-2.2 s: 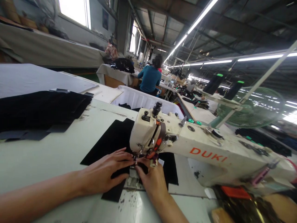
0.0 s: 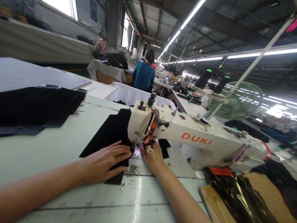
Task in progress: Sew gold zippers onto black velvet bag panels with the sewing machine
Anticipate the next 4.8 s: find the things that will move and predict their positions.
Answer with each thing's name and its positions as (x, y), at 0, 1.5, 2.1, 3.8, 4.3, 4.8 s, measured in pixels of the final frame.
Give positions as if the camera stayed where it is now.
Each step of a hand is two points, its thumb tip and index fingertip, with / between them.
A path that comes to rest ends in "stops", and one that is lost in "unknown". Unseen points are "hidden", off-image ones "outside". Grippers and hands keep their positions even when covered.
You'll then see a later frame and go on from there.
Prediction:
black velvet bag panel assembly with gold zipper: (120, 139) (119, 137) (120, 134) outside outside outside
left hand: (125, 168)/(134, 155) (125, 159)/(135, 156) (126, 155)/(135, 153) (55, 218)/(85, 190) (73, 214)/(99, 187) (75, 214)/(99, 187)
right hand: (144, 146)/(142, 144) (136, 155)/(134, 153) (138, 154)/(133, 150) unknown

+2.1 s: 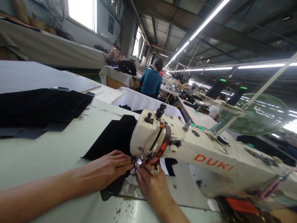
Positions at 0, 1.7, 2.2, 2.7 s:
black velvet bag panel assembly with gold zipper: (122, 144) outside outside outside
left hand: (126, 171)/(137, 169) outside/(72, 217) outside/(90, 213) outside/(90, 213)

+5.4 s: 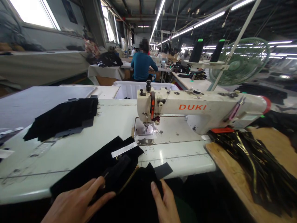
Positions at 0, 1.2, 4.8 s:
black velvet bag panel assembly with gold zipper: (118, 185) (126, 202) outside
right hand: (152, 183)/(151, 176) (150, 161)/(147, 152) unknown

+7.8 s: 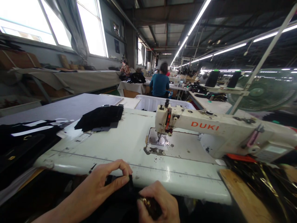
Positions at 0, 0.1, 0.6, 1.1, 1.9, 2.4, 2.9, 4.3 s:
black velvet bag panel assembly with gold zipper: (123, 204) (122, 205) (121, 206) (122, 212) (124, 214) (121, 213) (123, 211) (117, 213)
left hand: (129, 174)/(127, 181) (129, 175)/(126, 182) (127, 176)/(123, 175) (122, 182)/(125, 184) (121, 194)/(124, 187) (115, 187)/(116, 191) (108, 194)/(116, 197) (120, 189)/(114, 196)
right hand: (145, 201)/(141, 201) (144, 199)/(141, 200) (145, 197)/(142, 196) (147, 202)/(142, 201) (144, 204)/(138, 204) (144, 202)/(138, 204) (145, 200)/(139, 201) (140, 205)/(137, 205)

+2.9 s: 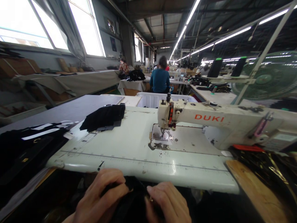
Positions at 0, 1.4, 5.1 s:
black velvet bag panel assembly with gold zipper: (133, 203) (127, 206) hidden
black velvet bag panel with white strip: (28, 155) (28, 155) outside
left hand: (117, 188)/(125, 191) (128, 183)/(123, 190) (68, 135)/(67, 135)
right hand: (153, 192)/(147, 193) (149, 197)/(145, 197) unknown

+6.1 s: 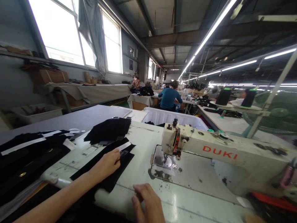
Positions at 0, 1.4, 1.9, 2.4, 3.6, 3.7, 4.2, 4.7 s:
black velvet bag panel with white strip: (101, 170) hidden (127, 176) (127, 176) (139, 188) (145, 190) (147, 186) (145, 184)
gold zipper on black tape: hidden outside (172, 213) (169, 195) (167, 193) (171, 194) (170, 192) (169, 190)
right hand: (134, 197)/(131, 189) outside (166, 205)/(168, 210) (167, 181)/(167, 172) (169, 183)/(165, 176) (170, 182)/(165, 177) (168, 185)/(165, 177) (167, 183)/(165, 176)

